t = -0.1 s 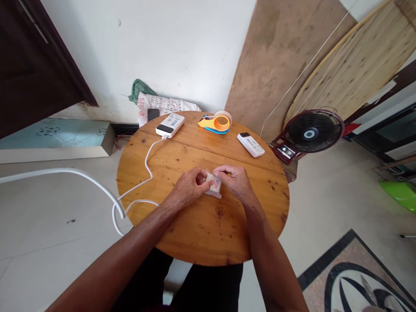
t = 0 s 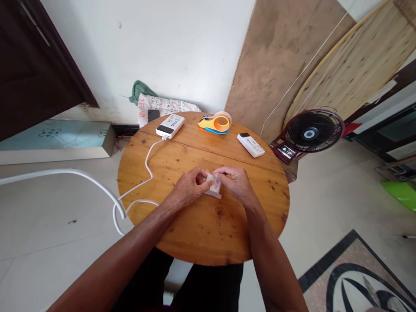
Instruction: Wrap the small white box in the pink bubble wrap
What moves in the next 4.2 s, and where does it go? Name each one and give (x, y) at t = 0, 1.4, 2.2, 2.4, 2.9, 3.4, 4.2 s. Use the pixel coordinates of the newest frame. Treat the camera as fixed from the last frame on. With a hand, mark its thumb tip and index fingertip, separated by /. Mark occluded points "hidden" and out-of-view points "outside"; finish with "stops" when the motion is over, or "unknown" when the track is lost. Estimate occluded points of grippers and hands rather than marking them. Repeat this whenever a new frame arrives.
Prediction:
right hand: (217, 174)/(212, 177) (211, 181)/(210, 171) (217, 178)/(212, 169) (215, 178)/(211, 169) (216, 180)/(214, 166) (218, 169)/(216, 166) (216, 181)/(213, 182)

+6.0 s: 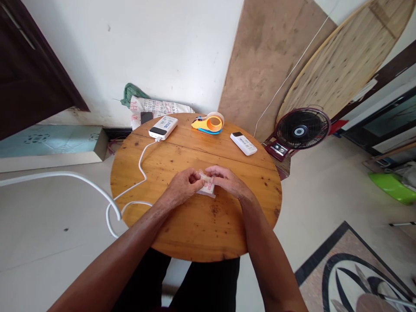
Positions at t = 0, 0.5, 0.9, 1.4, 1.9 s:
right hand: (210, 180)/(205, 172) (212, 177)/(206, 171) (207, 181)/(206, 174) (210, 181)/(207, 174) (209, 181)/(207, 180)

